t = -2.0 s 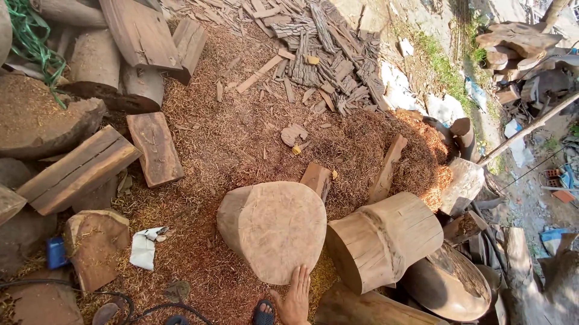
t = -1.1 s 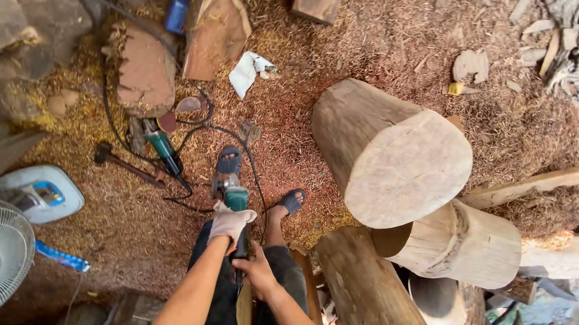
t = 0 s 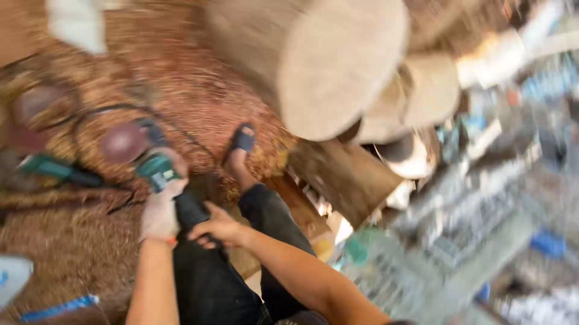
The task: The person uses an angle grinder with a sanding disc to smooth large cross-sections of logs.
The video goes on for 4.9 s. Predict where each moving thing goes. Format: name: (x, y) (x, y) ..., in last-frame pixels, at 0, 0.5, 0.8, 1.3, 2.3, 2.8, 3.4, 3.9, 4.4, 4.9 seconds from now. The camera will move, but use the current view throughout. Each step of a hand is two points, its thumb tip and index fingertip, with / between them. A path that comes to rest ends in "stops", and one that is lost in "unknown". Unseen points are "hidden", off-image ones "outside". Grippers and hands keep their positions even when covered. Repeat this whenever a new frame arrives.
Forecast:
green angle grinder with silver head and sanding disc: (165, 181) (165, 194) (166, 196) (176, 128) (230, 74) (183, 126) stops
large log with pale sanded end: (317, 59) (317, 59) (317, 59) (317, 59) (317, 59) (317, 59) (317, 59) (317, 59) (285, 96) (350, 120)
left hand: (182, 181)/(184, 185) (165, 200)/(171, 203) (167, 199)/(167, 200) (189, 144)/(154, 139) (227, 110)/(203, 98) (159, 131)/(126, 128) (205, 119)/(177, 107) (254, 151)/(232, 136) (268, 23)/outside (380, 87)/(363, 26)
right hand: (195, 235)/(200, 206) (266, 218)/(268, 208) (279, 214)/(280, 207) (268, 212)/(270, 206) (266, 223)/(270, 220) (257, 218)/(260, 215) (270, 235)/(271, 230) (317, 233)/(316, 226) (362, 181)/(361, 169) (429, 111)/(406, 89)

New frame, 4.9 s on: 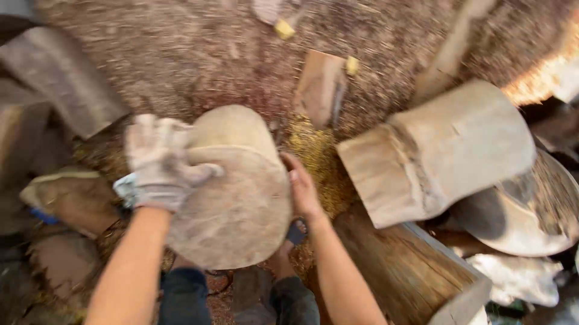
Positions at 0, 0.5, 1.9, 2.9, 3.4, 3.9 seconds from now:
large log with pale sanded end: (231, 191) (227, 214) (230, 185) (229, 92) (189, 76) (192, 48)
left hand: (222, 169)/(186, 136) (202, 252)/(160, 215) (110, 112)/(100, 103) (130, 144)/(57, 135) (94, 73)/(26, 61) (24, 5)/outside
right hand: (290, 171)/(281, 155) (246, 244)/(249, 200) (249, 216)/(246, 208) outside outside unknown

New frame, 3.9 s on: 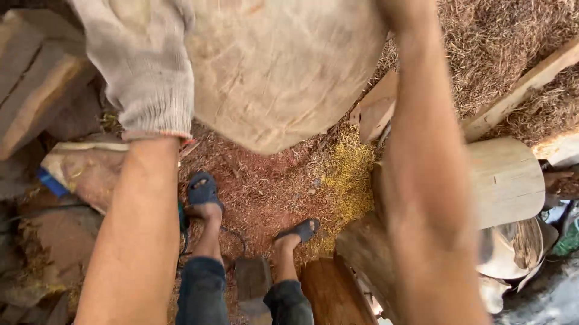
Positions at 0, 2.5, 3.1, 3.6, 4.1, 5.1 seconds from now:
large log with pale sanded end: (276, 63) (235, 138) stops
ridged log with dark mottled end: (498, 183) (461, 230) (484, 277) (432, 296) (455, 301) (439, 290)
left hand: (162, 48)/outside (384, 199)/(373, 187) (465, 269)/(461, 244) (365, 259)/(354, 238) (401, 241)/(392, 218) (397, 260)/(397, 237)

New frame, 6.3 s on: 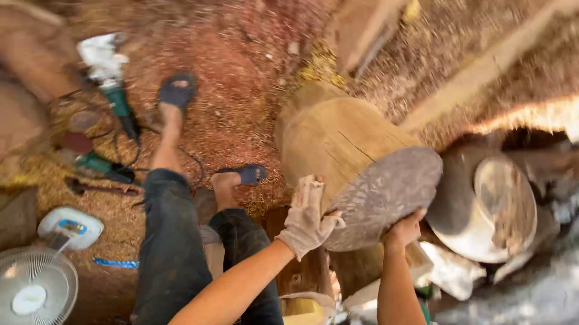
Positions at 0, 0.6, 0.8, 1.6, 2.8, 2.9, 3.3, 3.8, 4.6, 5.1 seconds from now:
ridged log with dark mottled end: (360, 170) (390, 201) (377, 197) (327, 144) (358, 120) (361, 122) (363, 123) (359, 148) (363, 130) (369, 110)
wedge-shaped wood offcut: (364, 32) (364, 32) (364, 32) (364, 32) outside outside outside (293, 40) (317, 46) (343, 62)
left hand: (344, 217)/(320, 181) (297, 211)/(288, 189) (222, 204)/(213, 196) (249, 128)/(226, 110) outside outside outside (287, 29)/(280, 14) (313, 49)/(309, 31) (356, 92)/(338, 69)
right hand: (424, 210)/(414, 208) (448, 256)/(430, 253) (430, 250)/(418, 246) (392, 160)/(391, 165) (435, 137)/(422, 148) (442, 134)/(425, 146) (437, 132)/(423, 143) (438, 162)/(426, 170) (431, 147)/(416, 155) (413, 132)/(408, 135)

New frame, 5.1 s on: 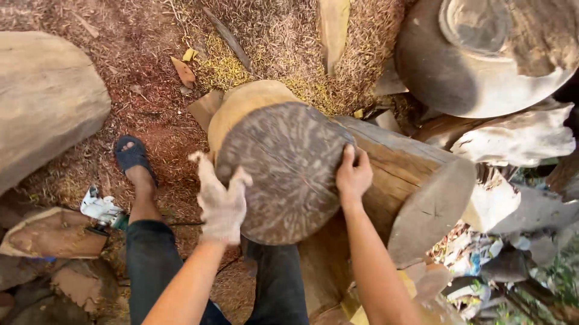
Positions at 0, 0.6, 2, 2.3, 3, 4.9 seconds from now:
ridged log with dark mottled end: (276, 162) (272, 169) (284, 181) (288, 185) (300, 158) (342, 155)
left hand: (231, 168)/(205, 148) (228, 170)/(179, 154) (249, 178)/(213, 159) (250, 169)/(216, 150) (261, 160)/(227, 148) (157, 208)/(135, 209)
right hand: (352, 147)/(353, 149) (363, 147)/(343, 132) unknown

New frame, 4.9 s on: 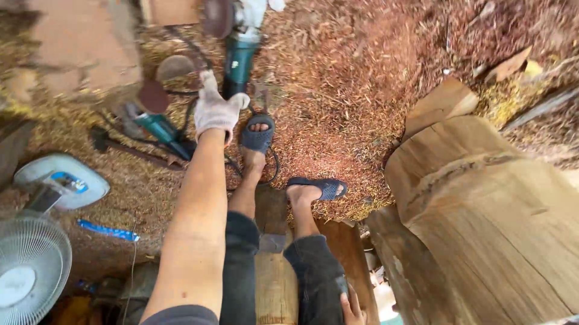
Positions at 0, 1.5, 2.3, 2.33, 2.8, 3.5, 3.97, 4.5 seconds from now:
green angle grinder with silver head and sanding disc: (239, 59) outside outside outside (503, 310) (496, 321) (495, 313) (551, 306)
left hand: (243, 101)/(204, 72) outside outside outside (505, 317)/(494, 304) outside/(488, 318) (481, 319)/(481, 309) outside/(532, 312)

